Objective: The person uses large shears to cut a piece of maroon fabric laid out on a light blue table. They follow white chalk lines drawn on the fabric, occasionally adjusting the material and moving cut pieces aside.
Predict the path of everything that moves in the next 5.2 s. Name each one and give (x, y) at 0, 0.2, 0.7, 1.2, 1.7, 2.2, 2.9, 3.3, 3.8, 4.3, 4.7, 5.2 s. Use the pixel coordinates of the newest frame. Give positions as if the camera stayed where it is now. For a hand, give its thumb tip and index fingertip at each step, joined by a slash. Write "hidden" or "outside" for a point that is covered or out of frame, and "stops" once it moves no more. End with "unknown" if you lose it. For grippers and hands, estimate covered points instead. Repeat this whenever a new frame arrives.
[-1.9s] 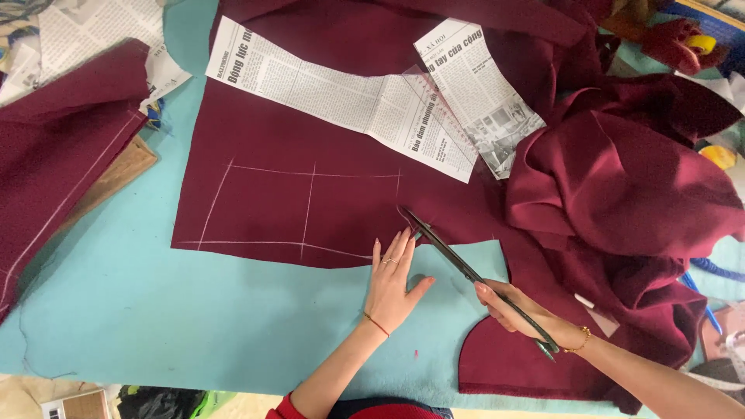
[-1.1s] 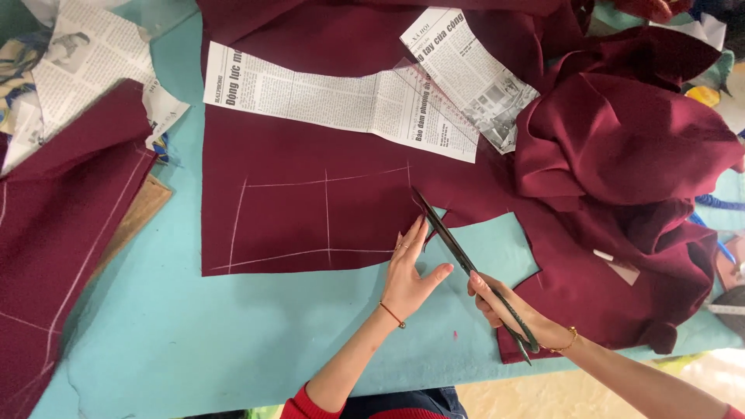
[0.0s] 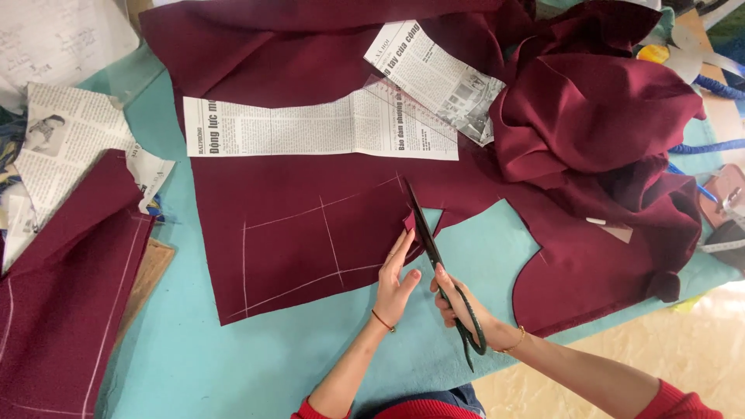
large black-handled shears: (440, 267) (438, 266) (434, 256) (436, 257) (434, 252) (448, 236) (492, 163) (470, 138) (457, 137) stops
left hand: (419, 269)/(412, 232) (417, 270)/(411, 232) (420, 272)/(412, 233) (421, 272)/(411, 233) (422, 273)/(412, 233) (450, 282)/(446, 249) (427, 207)/(393, 183) stops
right hand: (438, 265)/(438, 293) (435, 261)/(436, 292) (430, 251)/(427, 280) (431, 251)/(429, 281) (430, 246)/(428, 276) (460, 236)/(449, 268) (490, 162)/(504, 181) (477, 145)/(474, 151) (470, 142)/(464, 154) (482, 138)/(475, 151) (476, 142)/(472, 150) (471, 145)/(481, 145)

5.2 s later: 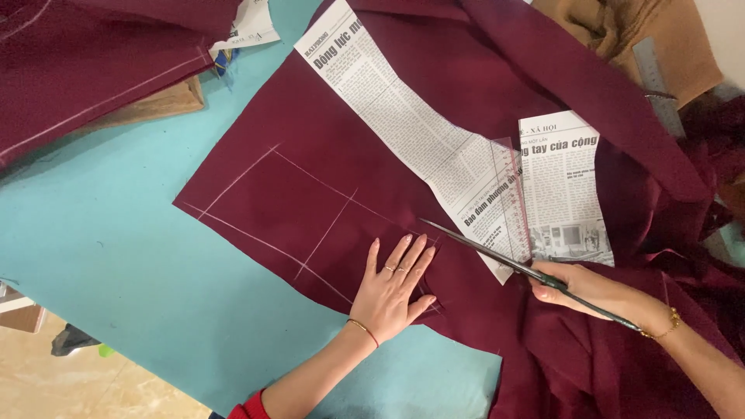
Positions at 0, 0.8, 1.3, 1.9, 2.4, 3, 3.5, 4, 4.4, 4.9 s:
large black-handled shears: (527, 272) (504, 264) (477, 256) (458, 249) (451, 246) (426, 228) (400, 218) (397, 212) (373, 196) (355, 186)
right hand: (528, 289)/(536, 297) (506, 280)/(498, 279) (483, 273)/(495, 285) (458, 265)/(476, 277) (449, 258)/(457, 272) (423, 238)/(441, 256) (396, 228)/(418, 245) (390, 221)/(415, 237) (365, 204)/(394, 219) (344, 193)/(377, 207)

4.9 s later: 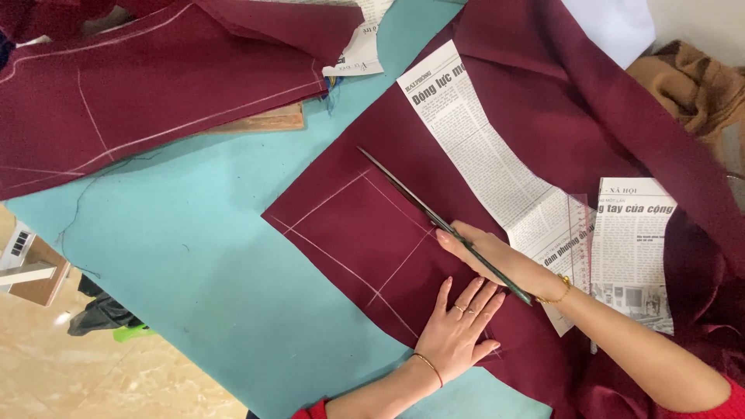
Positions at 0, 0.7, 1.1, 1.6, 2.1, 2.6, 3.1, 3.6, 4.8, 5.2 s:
large black-handled shears: (447, 227) (425, 210) (437, 232) outside outside outside outside outside outside outside
small chalk-marked maroon fabric piece: (400, 261) (400, 261) (400, 261) (400, 261) (407, 253) (406, 259) (331, 279) (317, 284) (289, 289) (290, 290)
left hand: (499, 345)/(502, 294) (501, 343)/(503, 293) (500, 344)/(495, 302) (463, 291)/(459, 257) (324, 184)/(309, 170) (321, 197)/(294, 190) (225, 274)/(191, 281) (196, 292)/(200, 275) (170, 321)/(171, 329) (166, 323)/(172, 329)
right hand: (435, 232)/(465, 251) (413, 214)/(445, 234) (422, 241)/(451, 258) outside outside outside outside outside outside outside/(106, 411)

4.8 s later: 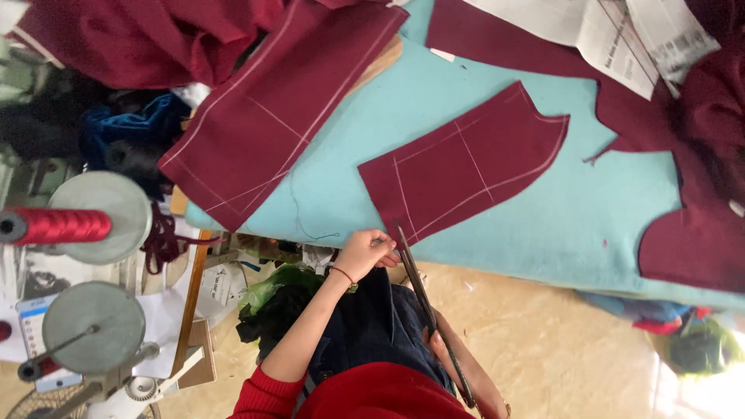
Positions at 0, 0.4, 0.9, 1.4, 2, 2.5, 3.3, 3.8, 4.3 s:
large black-handled shears: (427, 312) (429, 309) (426, 306) (421, 302) (415, 283) (412, 277) (407, 255) (405, 243) (403, 249)
left hand: (396, 242)/(397, 250) (394, 245)/(398, 249) (396, 242)/(396, 245) (395, 241)/(395, 246) (393, 243)/(394, 248) (393, 244)/(392, 251) (395, 248)/(396, 252) (393, 250)/(395, 252) (393, 259)/(394, 261)
right hand: (430, 331)/(413, 318) (430, 325)/(411, 303) (431, 326)/(412, 305) (426, 315)/(407, 325) (418, 293)/(399, 303) (412, 286)/(407, 307) (408, 259)/(397, 282) (403, 247)/(400, 258) (410, 250)/(398, 274)

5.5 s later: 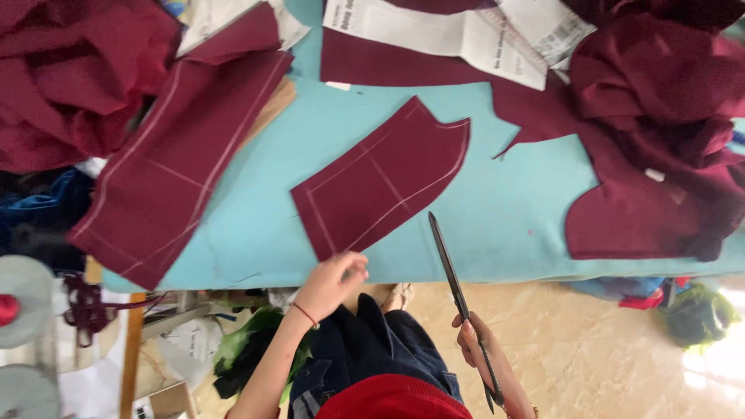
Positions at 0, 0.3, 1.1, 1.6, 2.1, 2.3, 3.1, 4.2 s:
large black-handled shears: (461, 305) (540, 275) (527, 243) (535, 169) (525, 169) stops
small chalk-marked maroon fabric piece: (381, 180) (379, 184) (377, 180) (377, 191) (374, 192) (377, 187) (389, 168) (386, 174)
left hand: (364, 272)/(368, 265) (417, 195)/(410, 172) (475, 189)/(483, 148) (362, 162)/(351, 140) (331, 190)/(320, 181) (330, 194)/(321, 188) (379, 230)/(373, 231) (310, 146)/(297, 140)
right hand: (464, 319)/(453, 331) (534, 290)/(520, 302) (515, 265)/(513, 269) (519, 204)/(543, 183) (480, 167)/(493, 152) (465, 139)/(476, 135) (396, 73)/(407, 68) (350, 100)/(338, 82)

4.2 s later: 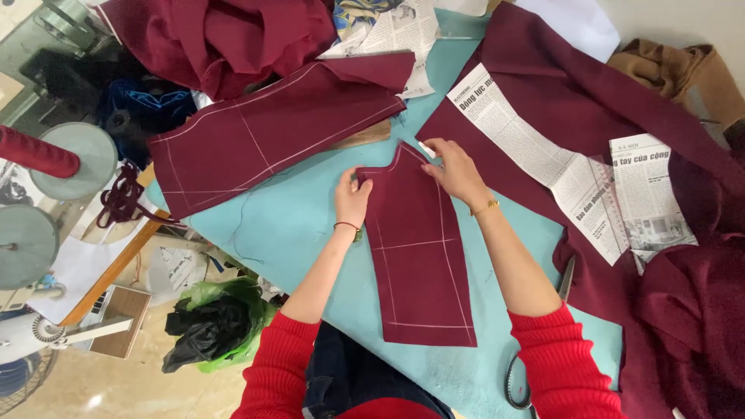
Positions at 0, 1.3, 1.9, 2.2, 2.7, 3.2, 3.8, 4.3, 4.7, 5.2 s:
small chalk-marked maroon fabric piece: (416, 247) (399, 252) (405, 255) (414, 257) (410, 258) (405, 256) (405, 261) (405, 260) (404, 259) (406, 253)
left hand: (369, 182)/(362, 170) (412, 191)/(401, 168) (407, 177)/(410, 164) (402, 160)/(400, 154) (379, 194)/(379, 186) (396, 205)/(395, 190) (361, 195)/(351, 186) (363, 191)/(354, 187) (359, 187)/(352, 184) (394, 212)/(396, 193)
right hand: (425, 169)/(424, 148) (400, 228)/(414, 212) (401, 226)/(417, 212) (374, 216)/(388, 195) (390, 189)/(411, 172) (407, 185)/(418, 169) (409, 170)/(418, 161) (415, 169)/(419, 167) (406, 168)/(414, 156) (409, 172)/(411, 155)

